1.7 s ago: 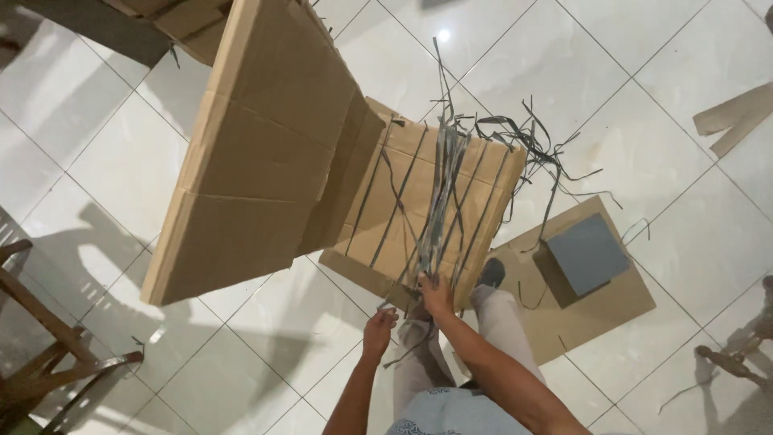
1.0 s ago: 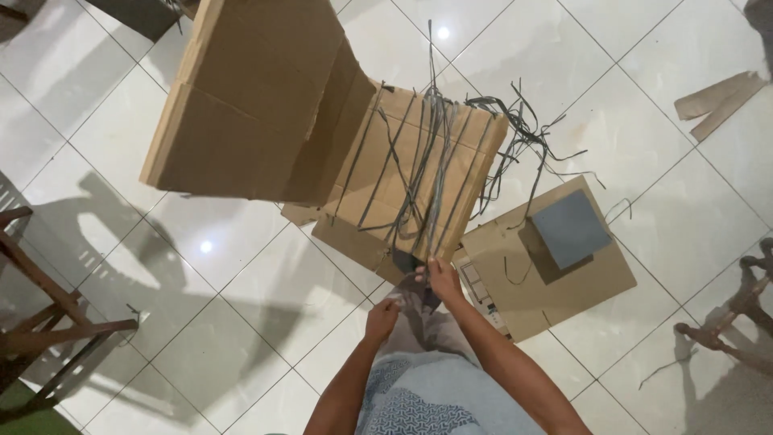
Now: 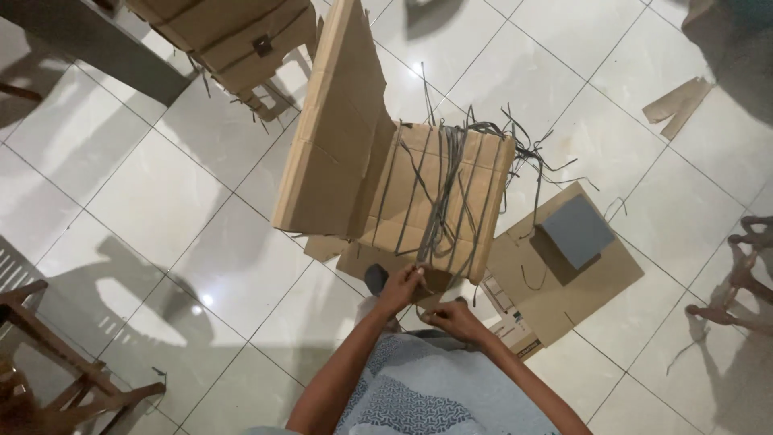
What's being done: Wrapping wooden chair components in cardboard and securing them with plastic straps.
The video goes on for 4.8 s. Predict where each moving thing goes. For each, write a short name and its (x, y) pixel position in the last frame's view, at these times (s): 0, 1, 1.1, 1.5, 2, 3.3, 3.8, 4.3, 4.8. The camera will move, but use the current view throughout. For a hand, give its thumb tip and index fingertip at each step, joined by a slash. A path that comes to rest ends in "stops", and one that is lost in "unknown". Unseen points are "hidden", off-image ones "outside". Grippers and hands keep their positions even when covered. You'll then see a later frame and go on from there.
dark gray plastic strap: (422, 304) (398, 244) (408, 233) (352, 148) (368, 30) (374, 161) (367, 198) (350, 225) (355, 226)
left hand: (421, 270)/(429, 269) (381, 264)/(387, 253) (368, 268)/(371, 266) (237, 183)/(255, 186) (308, 72)/(320, 67) (327, 202)/(339, 204) (315, 238)/(326, 237) (305, 269)/(316, 268) (313, 288)/(314, 296)
right hand: (427, 316)/(430, 319) (410, 243)/(402, 247) (450, 214)/(438, 222) (482, 169)/(463, 162) (422, 112)/(418, 108) (360, 208)/(361, 194) (352, 258)/(351, 242) (324, 292)/(321, 288) (317, 307)/(325, 313)

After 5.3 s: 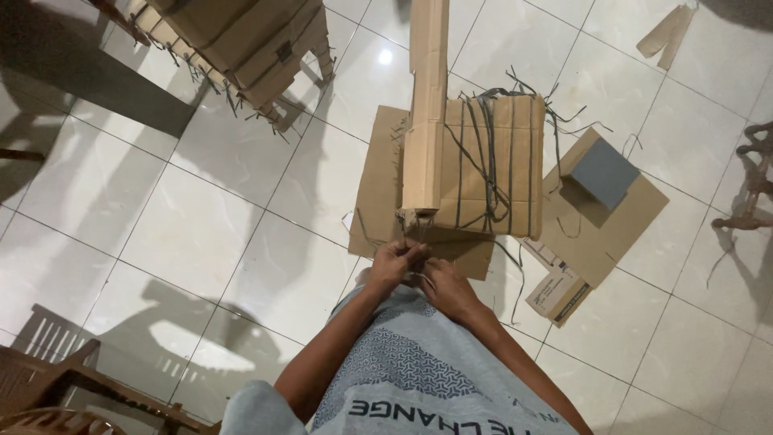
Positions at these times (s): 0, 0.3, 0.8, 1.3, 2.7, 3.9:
dark gray plastic strap: (414, 232) (422, 239) (424, 229) (423, 230) (419, 219) (418, 212)
left hand: (421, 249)/(425, 253) (422, 255)/(426, 254) (410, 251)/(415, 245) (414, 245)/(421, 245) (413, 246)/(408, 251) (410, 234)/(414, 224)
right hand: (419, 278)/(416, 269) (431, 242)/(432, 237) (431, 237)/(427, 242) (429, 258)/(430, 256) (424, 244)/(422, 230) (424, 227)/(428, 230)

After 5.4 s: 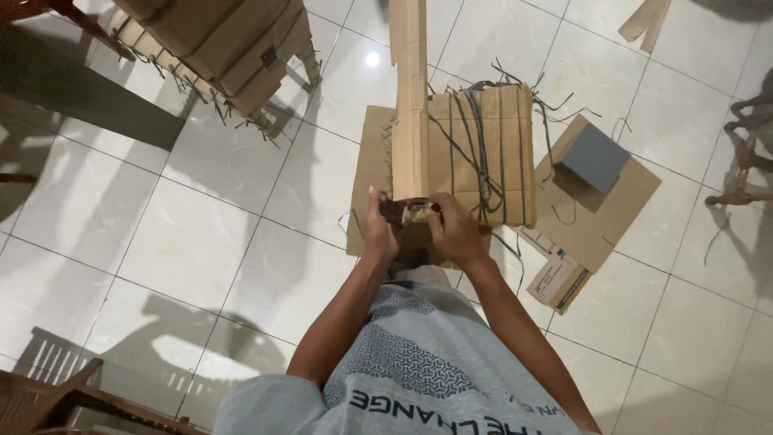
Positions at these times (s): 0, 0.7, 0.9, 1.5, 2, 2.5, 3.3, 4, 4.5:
left hand: (371, 188)/(385, 198) (387, 166)/(400, 174) (391, 167)/(407, 176) (397, 238)/(402, 248) (422, 237)/(426, 236) (408, 231)/(412, 227) (411, 213)/(413, 218) (412, 216)/(414, 219) (416, 226)/(412, 221)
right hand: (431, 211)/(433, 200) (430, 210)/(431, 206) (431, 209)/(431, 205) (429, 213)/(432, 212) (420, 219)/(420, 221) (425, 221)/(424, 217) (425, 225)/(425, 219) (428, 225)/(432, 223) (426, 227)/(425, 220)

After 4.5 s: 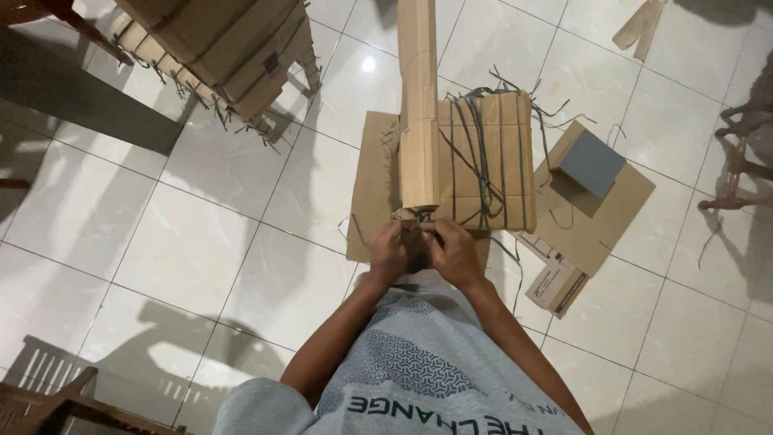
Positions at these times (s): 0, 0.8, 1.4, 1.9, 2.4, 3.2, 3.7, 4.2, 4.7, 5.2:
dark gray plastic strap: (417, 221) (420, 217) (420, 218) (425, 219) (437, 230) (391, 134) stops
left hand: (416, 232)/(413, 227) (414, 224)/(412, 221) (413, 225)/(408, 221) (402, 228)/(401, 222) (388, 269)/(385, 263) (366, 285)/(362, 285) (375, 285)/(373, 286) (385, 341)/(387, 341) (398, 318)/(396, 318) (425, 279)/(422, 277)
right hand: (427, 233)/(426, 226) (444, 211)/(436, 221) (438, 216)/(428, 226) (452, 216)/(442, 225) (501, 222)/(479, 219) (469, 262)/(463, 266) (465, 251)/(466, 251) (465, 225)/(467, 222) (467, 227)/(469, 227) (462, 216)/(464, 215)

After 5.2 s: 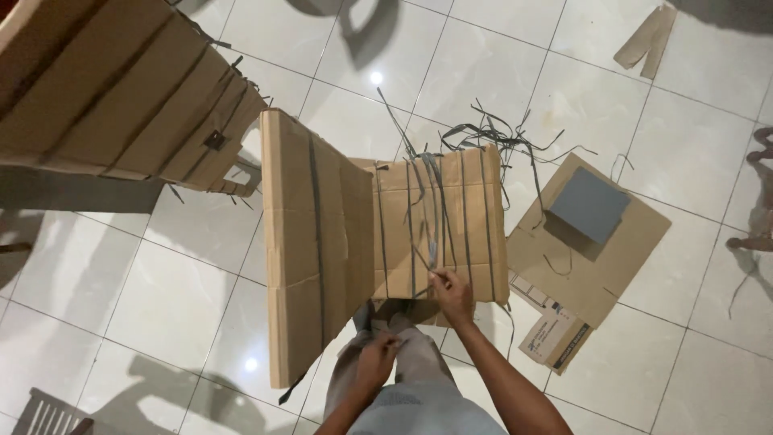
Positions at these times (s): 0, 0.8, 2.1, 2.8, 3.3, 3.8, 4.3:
dark gray plastic strap: (431, 256) (399, 311) (320, 87) (354, 153) (356, 205) (361, 225) (357, 287)
left hand: (396, 344)/(395, 340) (343, 319)/(352, 317) (255, 132)/(261, 123) (301, 176)/(307, 175) (319, 243)/(321, 233) (324, 287)/(321, 274) (342, 289)/(346, 290)
right hand: (432, 275)/(436, 272) (457, 313)/(459, 311) (385, 156)/(378, 149) (369, 176)/(368, 179) (366, 244)/(361, 244) (372, 283)/(366, 276) (363, 301)/(369, 299)

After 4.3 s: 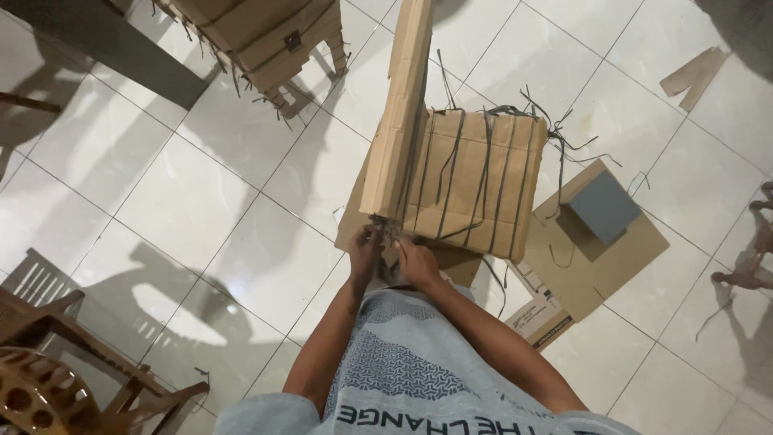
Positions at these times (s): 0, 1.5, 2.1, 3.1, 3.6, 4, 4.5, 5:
dark gray plastic strap: (393, 232) (388, 230) (388, 221) (392, 213) (388, 229) (393, 219) (387, 219) (383, 223)
left hand: (378, 229)/(380, 232) (392, 243)/(397, 242) (384, 220)/(383, 227) (389, 219)/(393, 219) (388, 242)/(381, 243) (366, 206)/(373, 217) (355, 192)/(361, 204) (353, 188)/(358, 195)
right hand: (396, 245)/(400, 246) (395, 225)/(398, 219) (403, 234)/(396, 221) (402, 221)/(404, 215) (401, 226)/(404, 223) (403, 229)/(403, 222) (406, 224)/(405, 221) (404, 229)/(406, 228)

